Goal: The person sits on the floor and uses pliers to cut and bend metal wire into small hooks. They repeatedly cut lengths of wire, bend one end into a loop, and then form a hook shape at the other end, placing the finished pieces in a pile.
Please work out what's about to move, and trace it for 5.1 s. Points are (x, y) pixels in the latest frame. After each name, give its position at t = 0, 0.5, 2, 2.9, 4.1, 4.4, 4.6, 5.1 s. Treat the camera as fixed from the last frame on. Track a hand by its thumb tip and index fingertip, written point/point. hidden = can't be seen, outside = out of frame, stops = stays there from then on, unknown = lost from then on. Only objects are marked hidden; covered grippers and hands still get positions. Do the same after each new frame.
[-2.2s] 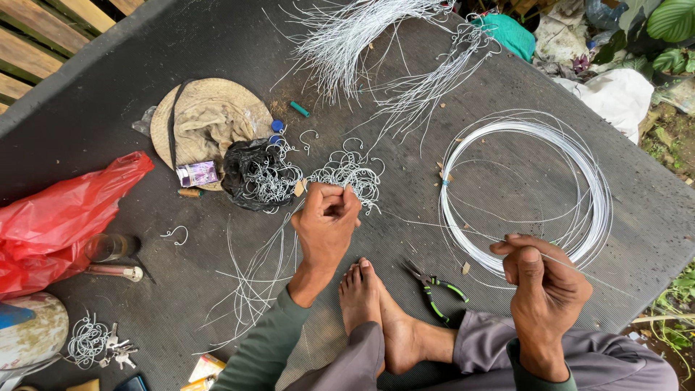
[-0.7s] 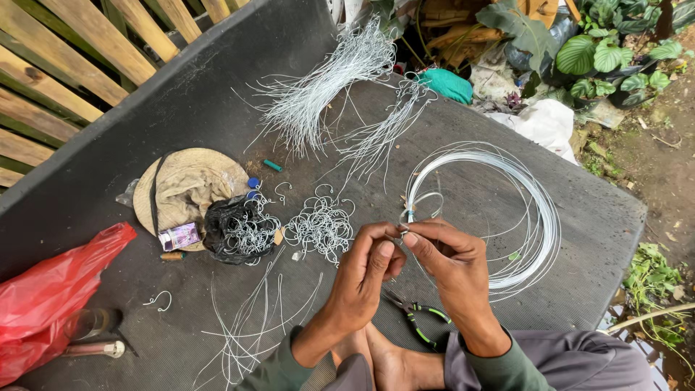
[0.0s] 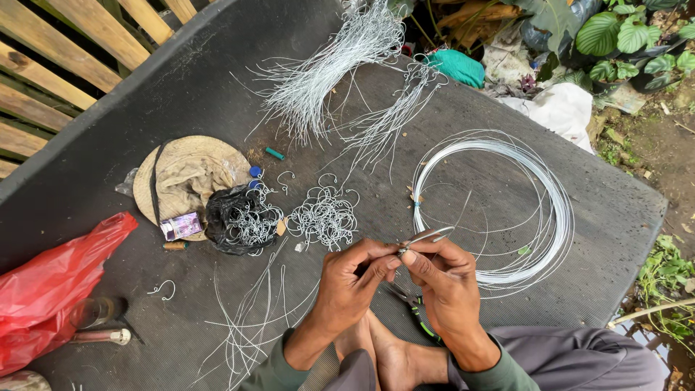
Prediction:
bunch of long wire strands: (424, 236) (422, 231) (376, 230) (399, 226) (419, 225) (427, 228) (428, 232) (439, 233)
small metal wire hook: (401, 250) (394, 250) (367, 238) (393, 242) (396, 244) (400, 245) (401, 246) (407, 247)
left hand: (398, 259)/(401, 249) (393, 260)/(394, 252) (369, 243)/(365, 245) (393, 247)/(402, 239) (394, 252)/(394, 253) (400, 255)/(394, 256) stops
right hand: (412, 257)/(409, 249) (406, 259)/(401, 253) (411, 282)/(403, 255) (401, 259)/(420, 244) (420, 223)/(415, 209) (429, 225)/(426, 211) (458, 219)/(451, 204) (468, 218)/(469, 212)

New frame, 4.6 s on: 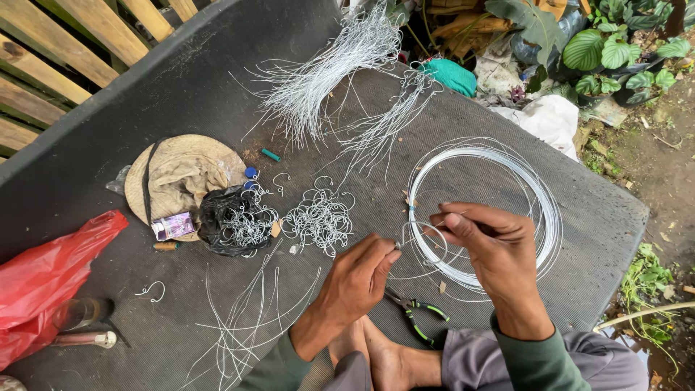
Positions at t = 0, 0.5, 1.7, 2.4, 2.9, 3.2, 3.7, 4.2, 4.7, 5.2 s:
bunch of long wire strands: (424, 234) (433, 235) (434, 241) (429, 268) (426, 268) (427, 286) (430, 285) (405, 255) (405, 248) (402, 265)
small metal wire hook: (396, 247) (402, 248) hidden hidden hidden (457, 288) (453, 305) (436, 257) (435, 239) hidden
left hand: (396, 255)/(391, 251) (394, 260)/(393, 255) (405, 254)/(404, 251) (420, 291)/(436, 282) (410, 278)/(420, 269) (408, 292)/(419, 291) (416, 298)/(425, 292) (393, 257)/(403, 249) (403, 252)/(406, 248) (404, 262)/(392, 266)
right hand: (452, 220)/(446, 206) (462, 220)/(463, 214) (473, 233)/(456, 218) (472, 261)/(445, 256) (458, 297)/(437, 271) (417, 280)/(413, 290) (449, 281)/(444, 280) (462, 226)/(439, 249) (418, 253)/(419, 241) (418, 260)/(420, 250)

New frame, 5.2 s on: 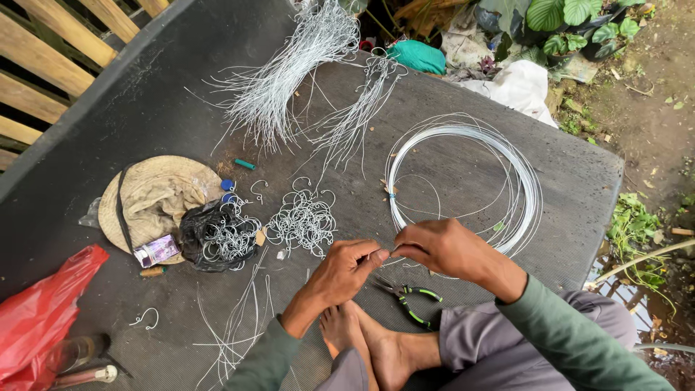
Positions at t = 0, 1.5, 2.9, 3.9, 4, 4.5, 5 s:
bunch of long wire strands: (383, 258) (371, 249) (385, 251) (384, 249) (384, 251) (377, 246) (377, 245)
left hand: (385, 255)/(374, 261) (385, 248)/(390, 235) (388, 245)/(389, 237) (387, 248)/(386, 252) (378, 242)/(382, 253) (390, 255)/(387, 240) (391, 256)/(387, 242)
right hand: (397, 252)/(399, 241) (404, 248)/(425, 239) (422, 249)/(423, 237) (412, 243)/(414, 228) (417, 247)/(413, 236) (414, 236)/(417, 227) (410, 236)/(417, 221)

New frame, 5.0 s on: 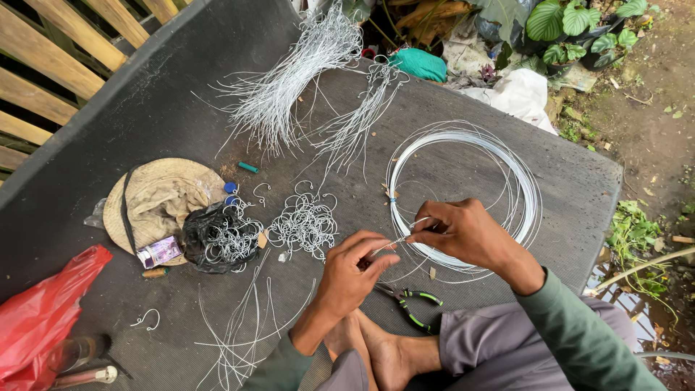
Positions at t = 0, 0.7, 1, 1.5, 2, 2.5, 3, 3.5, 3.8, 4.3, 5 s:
bunch of long wire strands: (380, 249) (389, 265) (387, 256) (390, 263) (393, 267) (396, 271) (385, 240) (321, 241) (326, 233) (334, 228) (261, 261)
small metal wire hook: (421, 225) (420, 254) (422, 243) (423, 250) (424, 253) (423, 257) (417, 221) (223, 145) (203, 139) (210, 155) (107, 283)
left hand: (394, 260)/(390, 246) (384, 258)/(392, 264) (396, 259)/(389, 250) (394, 263)/(390, 253) (390, 266)/(392, 254) (393, 272)/(398, 262) (382, 245)/(397, 242) (256, 186)/(270, 182) (239, 184)/(253, 169) (361, 235)/(370, 231) (322, 233)/(327, 225)
right hand: (413, 240)/(421, 225) (423, 254)/(421, 245) (435, 250)/(431, 238) (439, 256)/(434, 247) (436, 256)/(428, 250) (434, 262)/(438, 258) (425, 224)/(437, 186) (366, 278)/(360, 269) (395, 266)/(385, 252) (382, 248)/(385, 233) (411, 311)/(416, 292)

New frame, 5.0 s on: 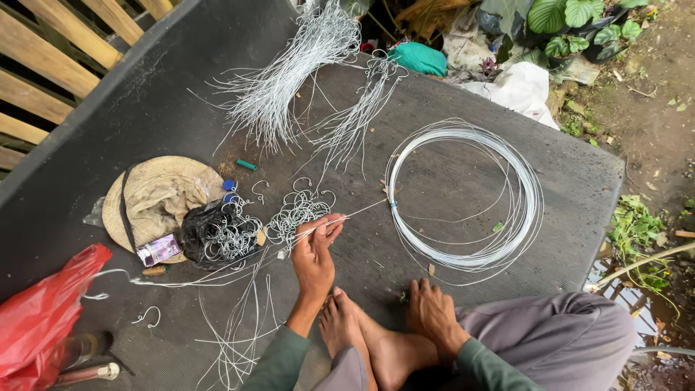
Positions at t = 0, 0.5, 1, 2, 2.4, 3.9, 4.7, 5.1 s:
green and black pliers: (404, 295) (367, 253) (362, 246) (367, 252) (368, 252) (398, 305) stops
bunch of long wire strands: (261, 258) (277, 297) (262, 282) (267, 266) (279, 254) (319, 279) (371, 189) (399, 235)
small metal wire hook: (105, 281) (106, 303) (107, 325) (139, 294) (166, 273) (168, 339) (379, 130) (401, 180)
left hand: (323, 230)/(328, 222) (325, 243)/(326, 233) (332, 248)/(336, 238) (336, 245)/(341, 239) (335, 244)/(342, 239) (349, 245)/(352, 234) (375, 268)/(380, 268) (380, 289)/(385, 289)
right hand: (411, 307)/(416, 288) (366, 271)/(359, 254) (358, 260)/(353, 241) (361, 264)/(366, 257) (361, 264)/(362, 261) (365, 226)/(364, 219) (374, 214)/(357, 208) (414, 169)/(393, 176)

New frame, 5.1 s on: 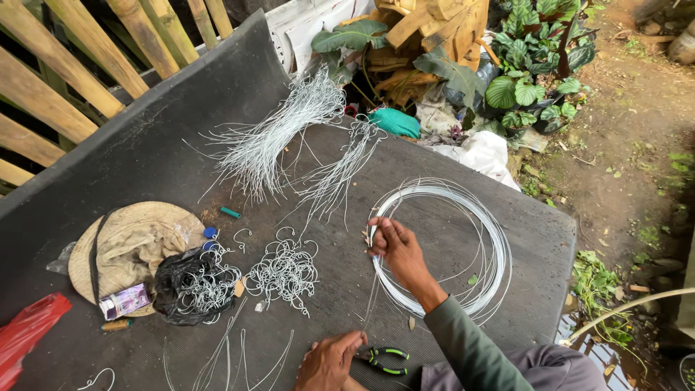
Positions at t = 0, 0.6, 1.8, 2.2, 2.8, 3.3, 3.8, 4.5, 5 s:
green and black pliers: (378, 357) (378, 357) (378, 357) (382, 356) (356, 314) (352, 312) (353, 311) (359, 318) (365, 318)
bunch of long wire strands: (375, 282) (340, 253) (366, 247) (384, 237) (360, 237) (358, 238) (362, 235) (376, 239) (398, 262)
small metal wire hook: (375, 230) (376, 275) (315, 306) (320, 294) (318, 298) (319, 306) (319, 302) (310, 311) (326, 320)
left hand: (358, 340)/(363, 341) (285, 290)/(279, 248) (327, 304)/(318, 289) (322, 306)/(320, 286) (322, 300)/(314, 282) (322, 303)/(313, 285) (324, 300)/(315, 284) (323, 304)/(329, 304) (323, 306)/(338, 328)
right hand: (386, 220)/(368, 226) (364, 280)/(363, 285) (384, 367)/(371, 329) (380, 360)/(385, 339) (353, 331)/(350, 306) (350, 328)/(355, 306) (353, 328)/(358, 307) (365, 334)/(365, 312) (364, 326)/(358, 297)

